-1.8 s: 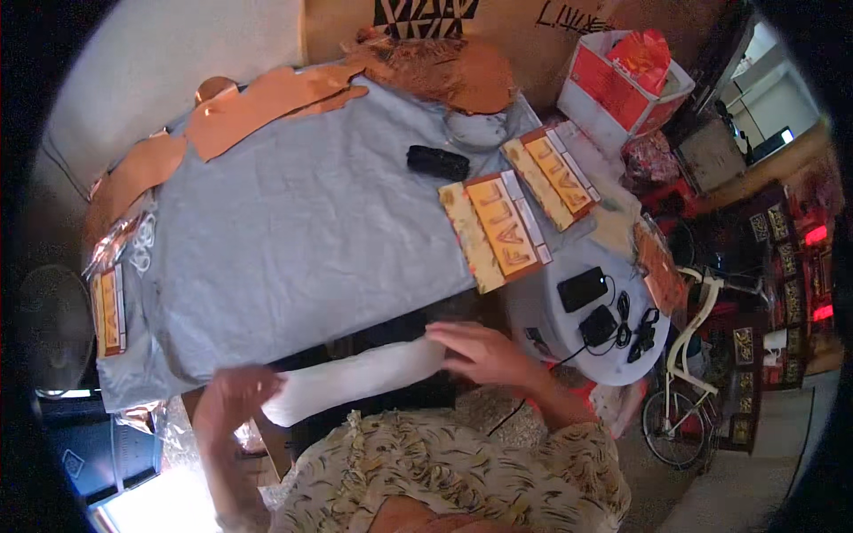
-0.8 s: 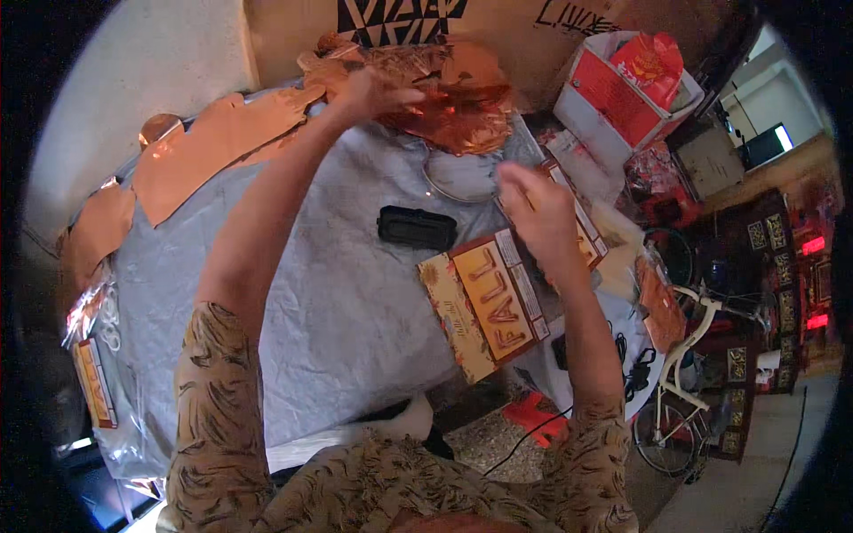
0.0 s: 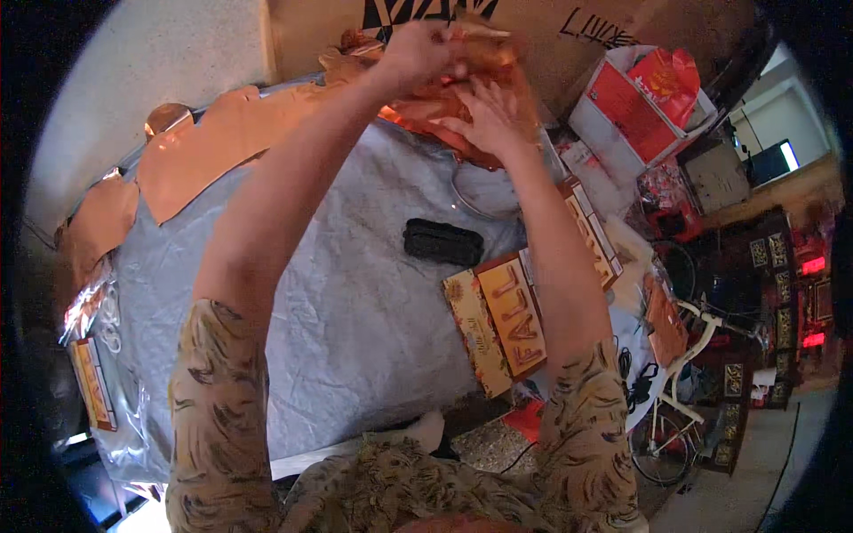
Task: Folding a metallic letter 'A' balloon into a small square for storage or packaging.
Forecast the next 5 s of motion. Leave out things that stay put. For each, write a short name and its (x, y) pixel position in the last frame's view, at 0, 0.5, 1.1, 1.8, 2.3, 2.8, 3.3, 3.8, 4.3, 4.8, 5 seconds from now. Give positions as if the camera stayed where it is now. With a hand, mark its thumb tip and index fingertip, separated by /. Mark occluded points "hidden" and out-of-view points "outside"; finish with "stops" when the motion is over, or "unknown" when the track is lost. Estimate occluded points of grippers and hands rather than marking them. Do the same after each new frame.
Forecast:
copper foil letter A balloon: (477, 56) outside (278, 379) (211, 325) stops
copper foil letter F balloon: (101, 220) (101, 220) (101, 220) (101, 220) (89, 233) (80, 251) (92, 246) (92, 240) (90, 256) (116, 284) (131, 297)
right hand: (445, 120)/(455, 89) (441, 126)/(453, 88) (260, 350)/(228, 326) (246, 352)/(215, 313) (168, 307)/(142, 271) (87, 217)/(72, 197) (103, 265)/(105, 240) (113, 254)/(112, 238) (96, 253)/(100, 248) (137, 327)/(144, 327) (135, 347)/(140, 336)

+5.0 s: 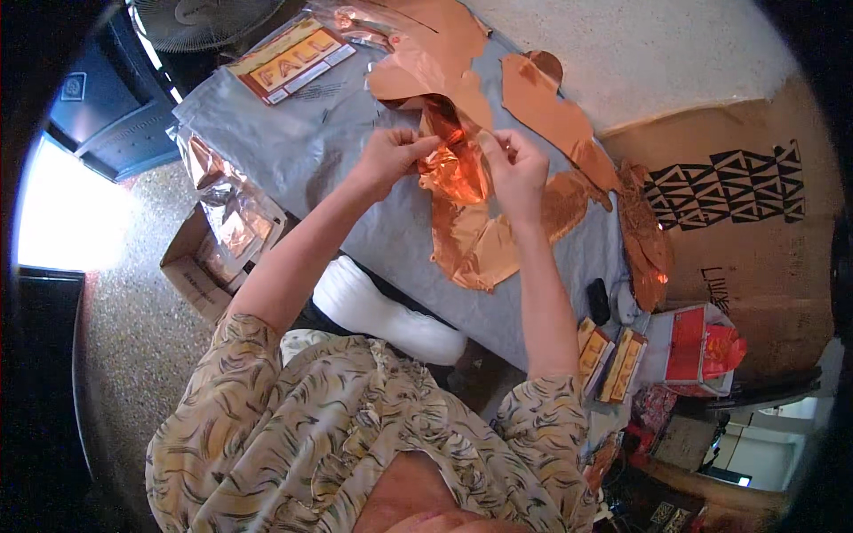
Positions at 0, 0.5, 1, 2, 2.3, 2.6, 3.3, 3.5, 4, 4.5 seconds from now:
copper foil letter F balloon: (433, 93) (438, 122) (453, 140) (482, 233) (464, 221) stops
left hand: (436, 139)/(435, 151) (385, 117)/(426, 135) (425, 61)/(429, 53) (454, 166)/(456, 127) (454, 149)/(458, 112) (461, 149)/(459, 114) unknown
right hand: (480, 137)/(482, 137) (475, 199)/(467, 182) (515, 229)/(510, 218) (478, 322)/(482, 307) (487, 260)/(511, 223) (482, 233)/(506, 207) unknown

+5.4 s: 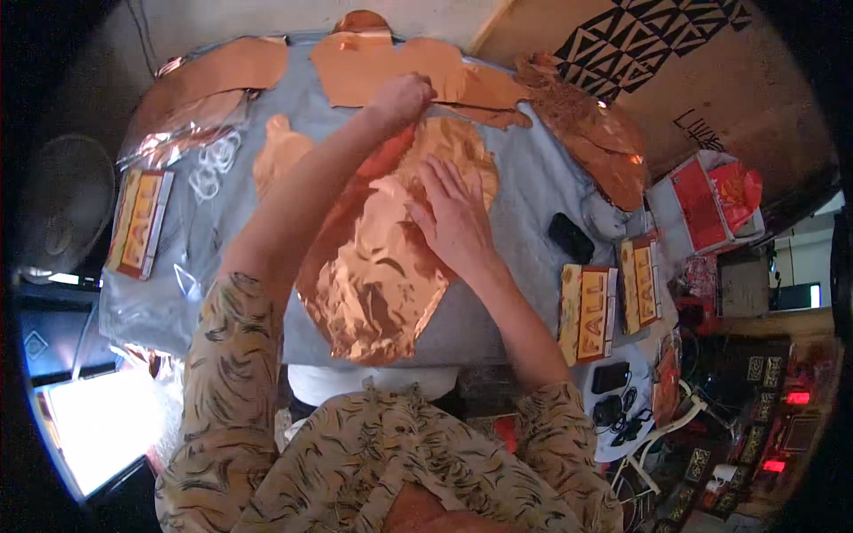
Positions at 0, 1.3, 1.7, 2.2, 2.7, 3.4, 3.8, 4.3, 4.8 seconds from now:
copper foil letter L balloon: (420, 69) (402, 5) (523, 77) (486, 225) (409, 224) (385, 249) stops
left hand: (424, 111)/(429, 99) outside (447, 27)/(454, 23) (415, 175)/(433, 163) (328, 212)/(331, 195) (338, 227)/(339, 212) (339, 226)/(339, 210) stops
right hand: (411, 205)/(425, 162) (437, 106)/(460, 78) (444, 130)/(499, 77) (502, 253)/(512, 236) (415, 293)/(413, 274) (395, 227)/(396, 188) stops

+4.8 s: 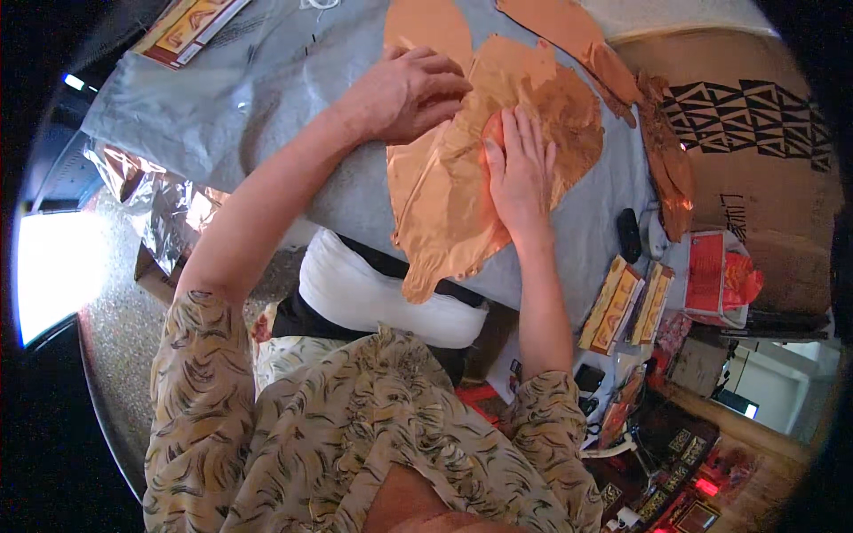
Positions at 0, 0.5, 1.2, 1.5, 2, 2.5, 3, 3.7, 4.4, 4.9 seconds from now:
copper foil letter A balloon: (426, 27) (426, 27) (426, 27) (426, 27) (426, 27) (426, 27) (426, 27) (427, 48) (504, 73) (510, 76)
copper foil letter F balloon: (409, 176) (409, 176) (409, 176) (409, 176) (409, 176) (409, 176) (409, 176) (388, 144) hidden hidden
copper foil letter L balloon: (477, 160) (477, 160) (472, 137) (470, 139) (475, 142) (471, 140) (488, 145) (496, 165) stops
left hand: (455, 109)/(463, 87) (453, 107)/(461, 93) (496, 45)/(485, 28) (496, 32)/(492, 21) (493, 34)/(494, 29) (484, 30)/(490, 26) (505, 34)/(499, 28) (373, 55)/(385, 69) (460, 95)/(483, 71) (466, 107)/(490, 83)

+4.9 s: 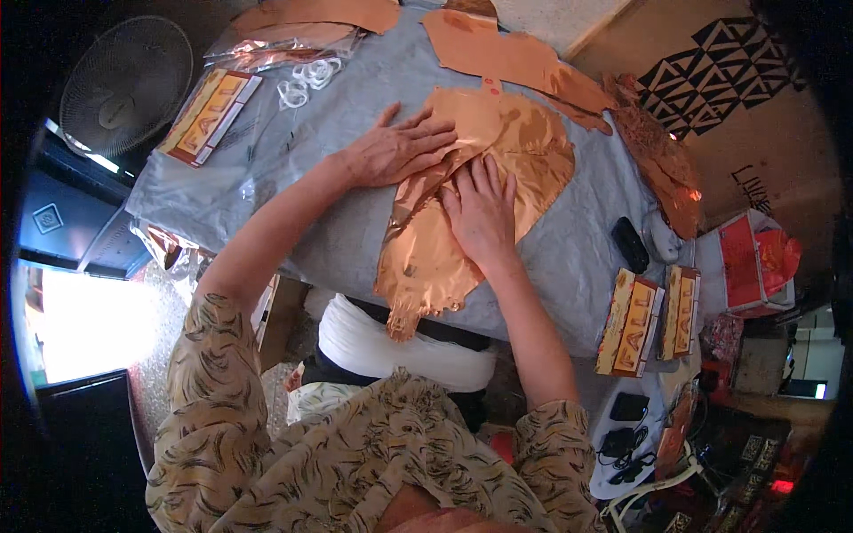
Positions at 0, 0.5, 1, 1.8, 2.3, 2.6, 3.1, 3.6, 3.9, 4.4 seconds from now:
copper foil letter A balloon: (462, 123) (464, 121) (465, 133) (463, 133) (460, 115) (553, 144) stops
copper foil letter L balloon: (456, 207) (456, 207) (456, 207) (456, 207) (456, 207) (456, 207) (456, 207) (456, 207) (480, 199) (472, 199)
left hand: (433, 162)/(452, 134) (437, 162)/(454, 126) (443, 179)/(455, 130) (437, 189)/(453, 130) (436, 192)/(453, 130) (415, 263)/(432, 195) (462, 158)/(472, 117) (466, 162)/(468, 116) (468, 160)/(476, 124) (466, 157)/(483, 132)
right hand: (446, 190)/(459, 162) (419, 232)/(420, 206) (405, 300)/(379, 277) (408, 294)/(385, 260) (466, 169)/(462, 139) (464, 169)/(462, 139) (454, 173)/(456, 146) (462, 173)/(464, 142) (547, 117)/(565, 121) (535, 101)/(549, 107)

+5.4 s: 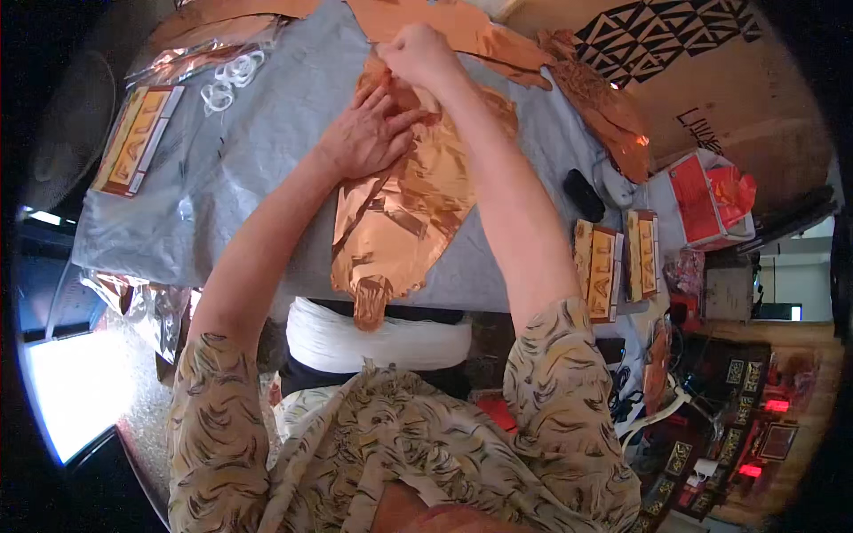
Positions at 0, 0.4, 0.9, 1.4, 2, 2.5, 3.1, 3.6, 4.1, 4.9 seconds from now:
copper foil letter A balloon: (491, 106) (491, 106) (491, 106) (491, 106) (491, 106) (491, 106) (491, 106) (491, 106) (471, 116) (461, 112)
copper foil letter L balloon: (420, 187) (410, 188) (410, 188) (410, 188) (410, 188) (410, 188) (410, 188) (410, 188) (410, 188) (400, 188)
left hand: (403, 138)/(417, 111) (405, 132)/(421, 105) (408, 131)/(424, 105) (410, 132)/(426, 106) (403, 124)/(413, 88) (418, 135)/(432, 110) (414, 133)/(421, 116) (410, 132)/(418, 114) (413, 131)/(426, 114) (414, 132)/(429, 113)
right hand: (390, 53)/(402, 59) (456, 133)/(461, 100) (439, 134)/(444, 97) unknown

